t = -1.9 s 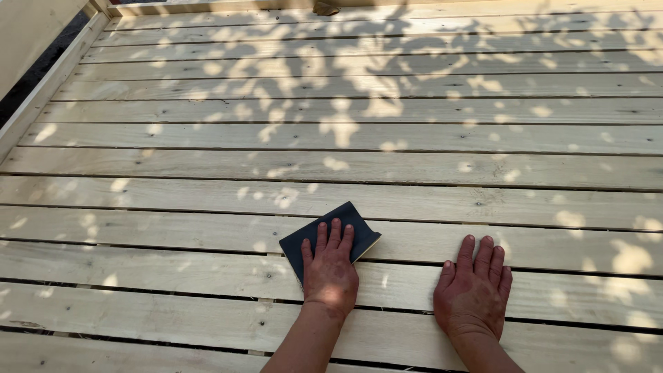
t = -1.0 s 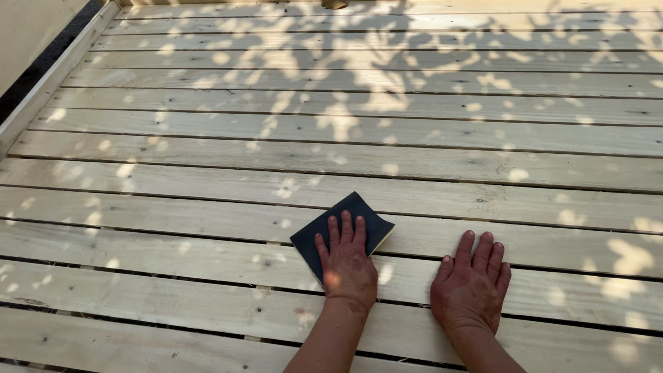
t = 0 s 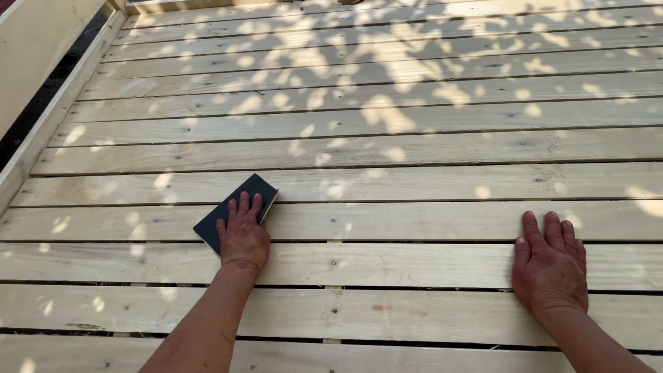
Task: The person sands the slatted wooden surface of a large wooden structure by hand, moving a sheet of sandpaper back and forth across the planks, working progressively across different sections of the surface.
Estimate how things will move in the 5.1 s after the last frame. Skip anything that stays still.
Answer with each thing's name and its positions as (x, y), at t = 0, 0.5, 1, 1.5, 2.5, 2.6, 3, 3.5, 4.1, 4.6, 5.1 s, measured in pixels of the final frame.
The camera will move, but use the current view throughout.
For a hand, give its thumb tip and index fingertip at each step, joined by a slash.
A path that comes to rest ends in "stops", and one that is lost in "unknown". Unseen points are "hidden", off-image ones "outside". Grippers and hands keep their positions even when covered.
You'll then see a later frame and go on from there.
dark folded sandpaper sheet: (237, 213) (257, 206) (325, 201) (235, 200) (183, 196) (135, 202) (179, 201) (158, 217) (132, 221) (127, 228) (127, 209)
left hand: (256, 224)/(257, 191) (268, 222)/(278, 191) (334, 218)/(343, 189) (257, 214)/(251, 181) (198, 211)/(204, 182) (163, 206)/(161, 179) (186, 221)/(200, 189) (166, 237)/(177, 203) (145, 226)/(149, 199) (135, 248)/(146, 212) (135, 222)/(144, 190)
right hand: (522, 238)/(532, 213) (350, 226)/(365, 201) (319, 223)/(354, 190) (337, 233)/(357, 207) (350, 235)/(370, 210) (353, 235)/(372, 211) (363, 236)/(382, 211) (364, 233)/(383, 209) (249, 236)/(271, 204) (220, 235)/(254, 206) (225, 235)/(258, 205)

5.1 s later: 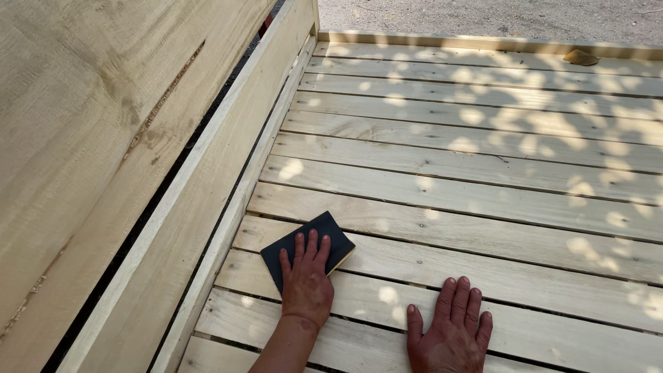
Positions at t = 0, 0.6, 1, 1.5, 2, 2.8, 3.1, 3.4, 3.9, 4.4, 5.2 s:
dark folded sandpaper sheet: (308, 254) (305, 266) (295, 261) (286, 265) (279, 258) (298, 250) (354, 253) (290, 241) (322, 243) (349, 263) (300, 257)
left hand: (316, 271)/(324, 235) (311, 288)/(324, 251) (307, 279)/(314, 242) (297, 285)/(304, 244) (293, 278)/(294, 240) (303, 268)/(318, 234) (371, 274)/(369, 235) (299, 257)/(308, 223) (332, 262)/(341, 228) (355, 281)/(367, 249) (320, 268)/(315, 235)

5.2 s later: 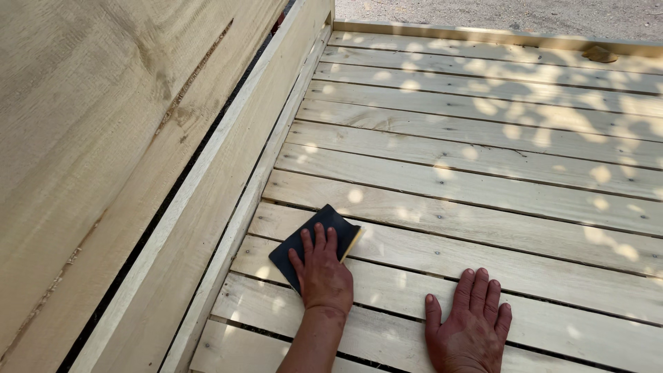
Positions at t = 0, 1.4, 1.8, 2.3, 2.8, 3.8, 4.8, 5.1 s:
dark folded sandpaper sheet: (315, 248) (334, 275) (381, 299) (373, 292) (384, 291) (329, 283) (415, 301) (404, 313)
left hand: (335, 260)/(330, 226) (339, 299)/(354, 262) (383, 322)/(392, 283) (379, 314)/(382, 274) (403, 313)/(400, 274) (355, 297)/(346, 261) (423, 327)/(435, 290) (422, 338)/(417, 292)
right hand: (432, 295)/(474, 270) (442, 295)/(475, 271) (443, 290)/(475, 266) (445, 288)/(473, 263) (462, 299)/(472, 265) (542, 364)/(575, 341) stops

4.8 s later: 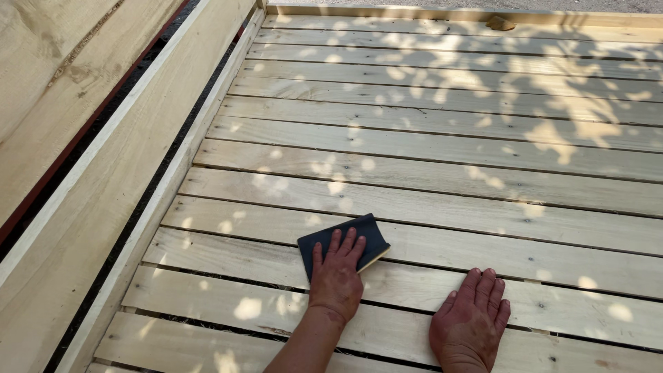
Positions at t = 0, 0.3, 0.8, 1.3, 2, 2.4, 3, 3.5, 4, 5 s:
dark folded sandpaper sheet: (342, 250) (332, 260) (255, 257) (222, 262) (221, 261) (182, 246) (187, 243) (275, 263) (281, 271) (278, 277)
left hand: (348, 270)/(360, 239) (346, 279)/(344, 241) (278, 266)/(269, 234) (248, 274)/(246, 238) (252, 276)/(247, 241) (205, 245)/(200, 223) (207, 248)/(202, 224) (275, 288)/(286, 249) (280, 297)/(294, 261) (291, 305)/(290, 263)
right hand: (454, 291)/(480, 269) (453, 290)/(480, 268) (455, 290)/(482, 268) (458, 291)/(483, 268) (465, 294)/(490, 272) (468, 295)/(494, 272) (467, 296)/(492, 273) (465, 295)/(491, 272) stops

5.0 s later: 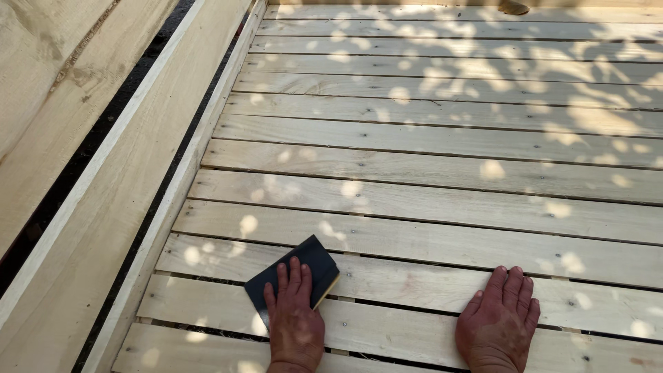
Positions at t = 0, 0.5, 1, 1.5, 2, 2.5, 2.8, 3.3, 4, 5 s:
dark folded sandpaper sheet: (292, 280) (270, 288) (313, 264) (311, 269) (357, 305) (345, 310) (195, 281) (260, 288) (230, 288) (375, 314)
left hand: (307, 307)/(304, 264) (289, 304)/(281, 264) (326, 286)/(326, 244) (322, 299)/(331, 255) (357, 329)/(379, 291) (347, 337)/(357, 291) (219, 288)/(219, 255) (269, 314)/(281, 273) (240, 313)/(249, 268) (386, 341)/(397, 298)
right hand: (480, 290)/(505, 268) (477, 290)/(502, 266) (476, 288)/(500, 263) (476, 286)/(500, 261) (479, 284)/(503, 259) (486, 278)/(508, 254) (490, 276)/(513, 252) (460, 317)/(489, 294) (457, 318)/(485, 293) (460, 330)/(459, 292)

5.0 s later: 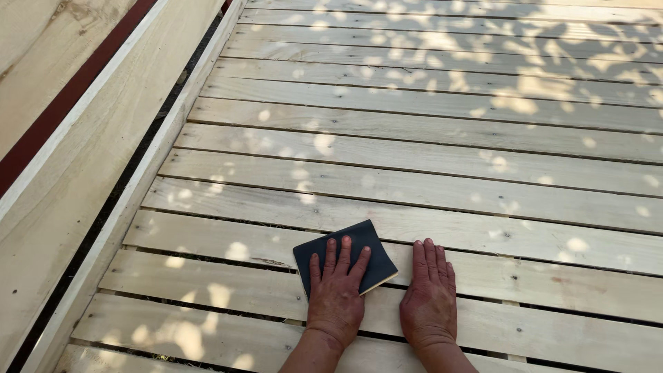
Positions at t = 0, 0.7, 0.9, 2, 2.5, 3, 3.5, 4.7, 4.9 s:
dark folded sandpaper sheet: (344, 262) (446, 261) (337, 244) (399, 266) (479, 281) (508, 271) (401, 240) (557, 218) (584, 220)
left hand: (353, 286)/(365, 248) (459, 286)/(467, 250) (371, 253)/(365, 222) (407, 293)/(421, 254) (490, 305)/(500, 270) (526, 294)/(526, 256) (427, 256)/(415, 220) (585, 234)/(571, 201) (600, 241)/(606, 211)
right hand: (420, 276)/(421, 243) (557, 287)/(568, 258) (551, 285)/(564, 257) (557, 292)/(570, 262) (556, 294)/(571, 263) (548, 291)/(570, 263) (549, 290)/(566, 260) (642, 256)/(662, 229) (642, 257)/(659, 231)

